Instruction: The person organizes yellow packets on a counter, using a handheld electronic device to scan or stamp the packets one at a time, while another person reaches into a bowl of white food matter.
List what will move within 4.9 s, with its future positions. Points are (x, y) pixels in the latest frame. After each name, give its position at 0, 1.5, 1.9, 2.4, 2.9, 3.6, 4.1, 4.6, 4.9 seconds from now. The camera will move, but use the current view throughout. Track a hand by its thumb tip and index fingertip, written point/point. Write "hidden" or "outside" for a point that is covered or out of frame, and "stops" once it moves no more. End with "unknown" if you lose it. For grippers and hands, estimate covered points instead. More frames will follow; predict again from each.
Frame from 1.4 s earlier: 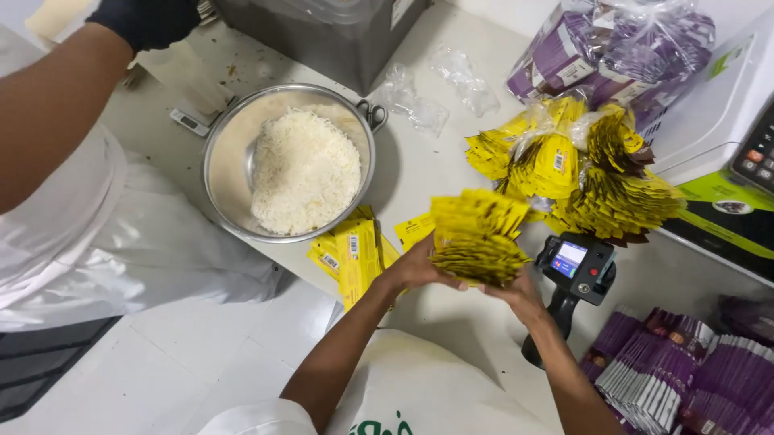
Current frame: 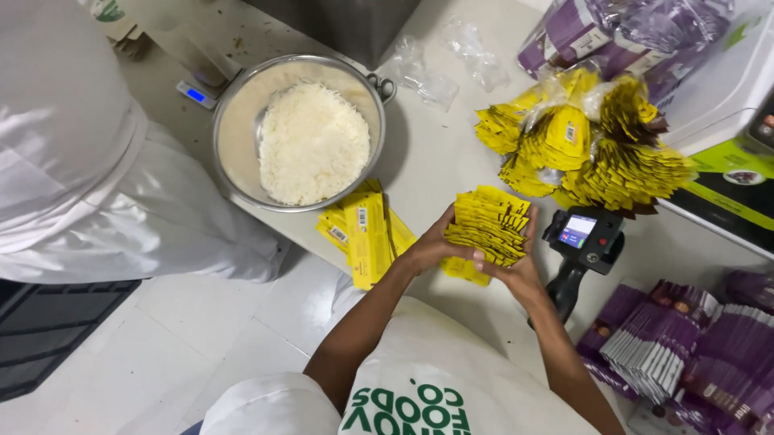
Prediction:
thick bundle of yellow packets: (489, 230) (509, 221) (499, 199) (514, 198) (520, 196) (571, 202) (503, 233) (491, 266) (496, 282)
clear plastic bag: (420, 75) (420, 75) (420, 75) (420, 75) (472, 60) (495, 132) (476, 129) (464, 169) (478, 195)
left hand: (484, 259)/(476, 199) (498, 202)/(438, 157) (488, 246)/(466, 225) (436, 137)/(437, 114) (455, 58)/(463, 47) (476, 160)/(464, 129) (463, 145)/(458, 142) (480, 203)/(481, 192) (493, 230)/(497, 216)
right hand: (472, 266)/(534, 208) (495, 219)/(499, 202) (475, 181)/(497, 177) (494, 198)/(505, 188) (496, 196)/(500, 173) (543, 200)/(522, 162) (473, 238)/(493, 152) (460, 245)/(472, 185) (468, 267)/(471, 228)

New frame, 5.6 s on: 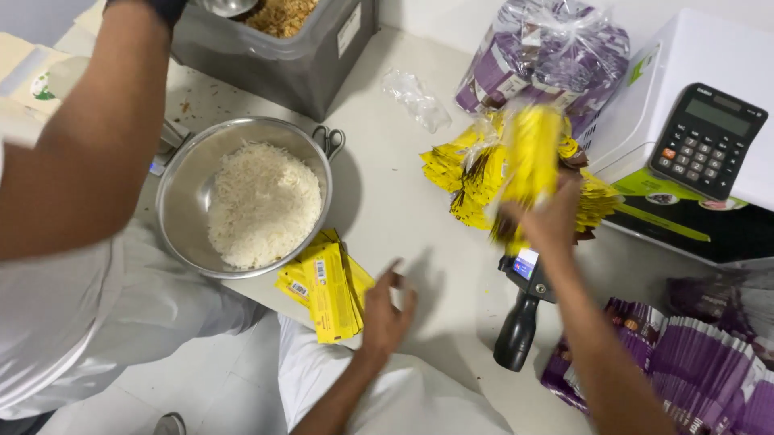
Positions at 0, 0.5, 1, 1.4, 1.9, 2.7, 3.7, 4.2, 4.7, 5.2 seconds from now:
thick bundle of yellow packets: (528, 169) (555, 145) (569, 192) stops
black handheld printer: (527, 290) (527, 290) (527, 290) (532, 287) (536, 318) (464, 322) (469, 321) (493, 318) (498, 309) (465, 317)
thin stack of yellow packets: (327, 289) (328, 284) (346, 283) (441, 329) (443, 318) (420, 323) stops
yellow packet: hidden hidden hidden hidden (446, 323) (429, 334) (429, 334) hidden hidden hidden
yellow packet: hidden hidden hidden hidden hidden hidden (435, 332) (398, 274) (398, 273) hidden
left hand: (412, 287)/(400, 259) (350, 284)/(303, 285) (365, 283)/(325, 269) (443, 353)/(453, 312) (420, 325)/(422, 308) (421, 328)/(419, 312) (421, 324)/(417, 312) (401, 303)/(396, 291) (417, 325)/(413, 318) (421, 326)/(417, 314)
right hand: (501, 207)/(550, 182) (545, 138)/(607, 125) (526, 304)/(552, 299) (506, 306)/(523, 303) (505, 347)/(518, 348) (454, 353)/(462, 355) (459, 350)/(467, 352) (471, 353)/(482, 363) (482, 341)/(492, 348) (458, 348)/(465, 355)

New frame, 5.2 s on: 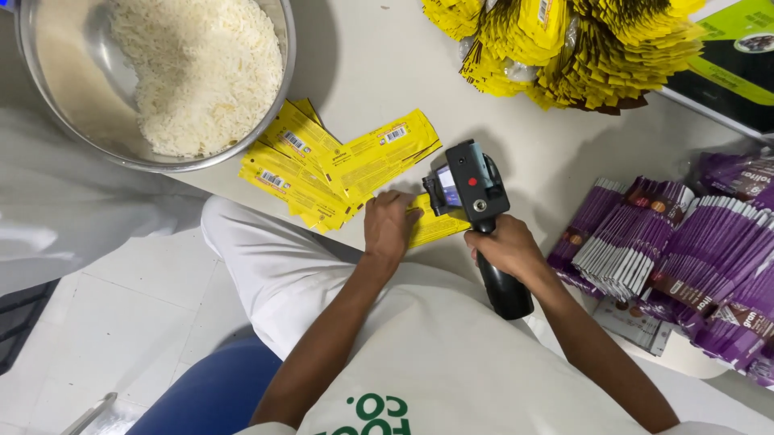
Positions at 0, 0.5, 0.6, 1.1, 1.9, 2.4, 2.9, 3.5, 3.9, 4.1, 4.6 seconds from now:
black handheld printer: (475, 203) (486, 198) (510, 191) (479, 201) (501, 197) (529, 185) (497, 196) (542, 186) (474, 198) (511, 185) (479, 198)
yellow packet: hidden hidden hidden hidden hidden hidden (440, 216) (429, 177) (390, 155) (390, 155) hidden
left hand: (420, 214)/(415, 200) (415, 214)/(410, 206) (417, 214)/(409, 203) (416, 213)/(413, 199) (404, 204)/(401, 191) (412, 213)/(408, 204) (410, 207)/(406, 194) (383, 192)/(382, 189) (415, 212)/(414, 199) stops
right hand: (468, 238)/(476, 246) (476, 234)/(484, 237) (493, 230)/(501, 234) (470, 238)/(478, 242) (483, 237)/(491, 245) (508, 223)/(515, 229) (483, 234)/(491, 240) (512, 225)/(520, 232) (467, 235)/(475, 236) (496, 227)/(504, 229) (467, 237)/(473, 240)

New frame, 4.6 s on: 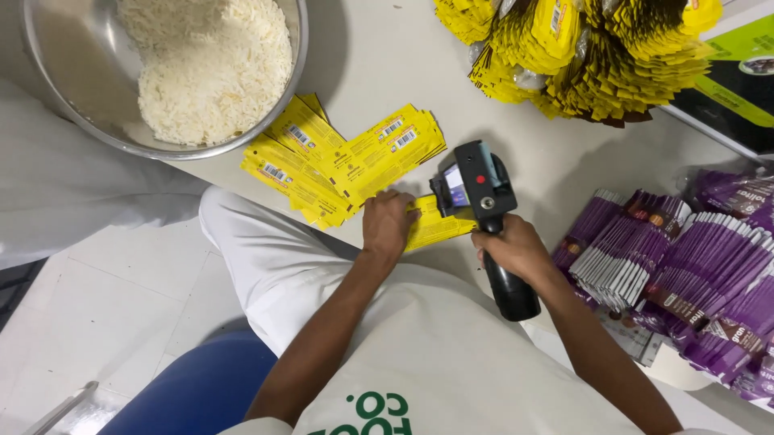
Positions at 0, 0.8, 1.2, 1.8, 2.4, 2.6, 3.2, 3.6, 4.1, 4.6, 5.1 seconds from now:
black handheld printer: (483, 202) (547, 192) (510, 199) (537, 195) (522, 192) (548, 190) (484, 205) (520, 201) (522, 195) (484, 207) (542, 190)
yellow packet: hidden hidden (442, 216) (418, 171) (390, 151) (390, 151) hidden hidden hidden hidden hidden
left hand: (415, 214)/(412, 203) (412, 215)/(411, 202) (398, 196)/(395, 182) (379, 185)/(370, 167) (413, 216)/(409, 206) (409, 213)/(408, 208) (414, 219)/(409, 210) (384, 194)/(380, 181) (413, 219)/(411, 206) stops
right hand: (470, 240)/(475, 244) (518, 227)/(525, 236) (488, 237)/(495, 247) (511, 226)/(515, 240) (500, 233)/(509, 239) (518, 229)/(526, 239) (478, 242)/(487, 246) (495, 239)/(506, 249) (501, 234)/(510, 240) (471, 244)/(480, 248) (516, 224)/(524, 233)

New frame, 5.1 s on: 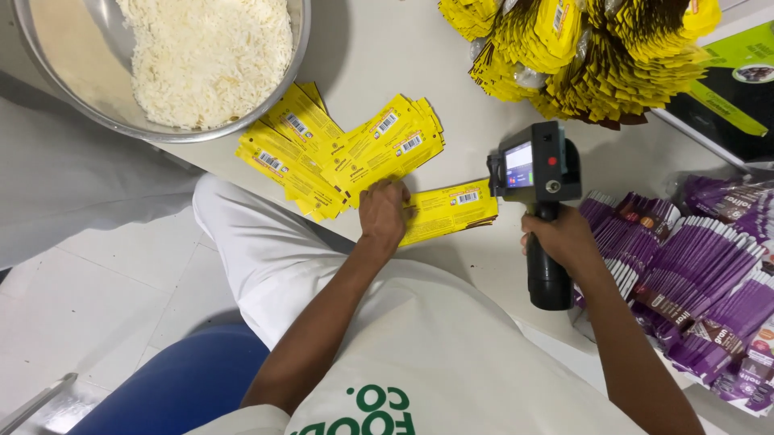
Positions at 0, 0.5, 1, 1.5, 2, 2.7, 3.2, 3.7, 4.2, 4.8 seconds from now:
black handheld printer: (541, 187) (500, 198) (531, 193) (486, 198) (499, 199) (502, 198) (535, 193) (477, 202) (538, 193) (534, 189)
yellow packet: hidden (437, 214) (437, 192) (395, 152) hidden hidden hidden hidden hidden hidden
yellow packet: hidden hidden hidden hidden hidden hidden hidden (435, 219) (414, 163) (394, 159)
left hand: (409, 212)/(407, 201) (403, 200)/(400, 189) (398, 197)/(395, 192) (412, 210)/(410, 198) (408, 204)/(404, 193) (404, 198)/(401, 182) (414, 208)/(412, 202) (416, 212)/(412, 202) (374, 183)/(369, 165) (411, 204)/(408, 199)
right hand: (513, 221)/(521, 229) (484, 235)/(493, 241) (503, 226)/(512, 236) (476, 235)/(482, 238) (482, 237)/(490, 244) (486, 237)/(494, 242) (501, 228)/(512, 234) (470, 239)/(477, 240) (509, 228)/(516, 237) (505, 223)/(512, 236)

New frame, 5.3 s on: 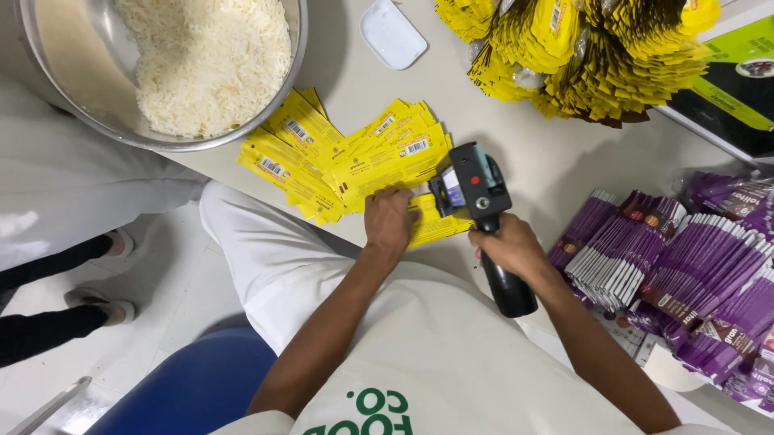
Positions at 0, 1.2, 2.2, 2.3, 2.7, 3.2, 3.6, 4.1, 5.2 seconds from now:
black handheld printer: (478, 202) (539, 187) (536, 185) (537, 186) (551, 189) (481, 200) (527, 189) (543, 199) (477, 203)
yellow packet: hidden (448, 210) (458, 209) (458, 208) (463, 207) (374, 150) (374, 150) (374, 150) hidden
yellow packet: hidden hidden hidden hidden hidden hidden (450, 211) (445, 199) (402, 163)
left hand: (419, 214)/(414, 199) (408, 204)/(407, 203) (440, 221)/(428, 204) (436, 220)/(429, 210) (432, 215)/(432, 209) (422, 213)/(418, 197) (419, 210)/(418, 194) (410, 197)/(409, 191) (420, 211)/(415, 199)
right hand: (470, 238)/(478, 240) (511, 219)/(518, 230) (505, 220)/(512, 230) (506, 221)/(513, 230) (517, 225)/(521, 237) (471, 240)/(476, 242) (501, 229)/(510, 233) (512, 234)/(518, 249) (467, 240)/(475, 243)

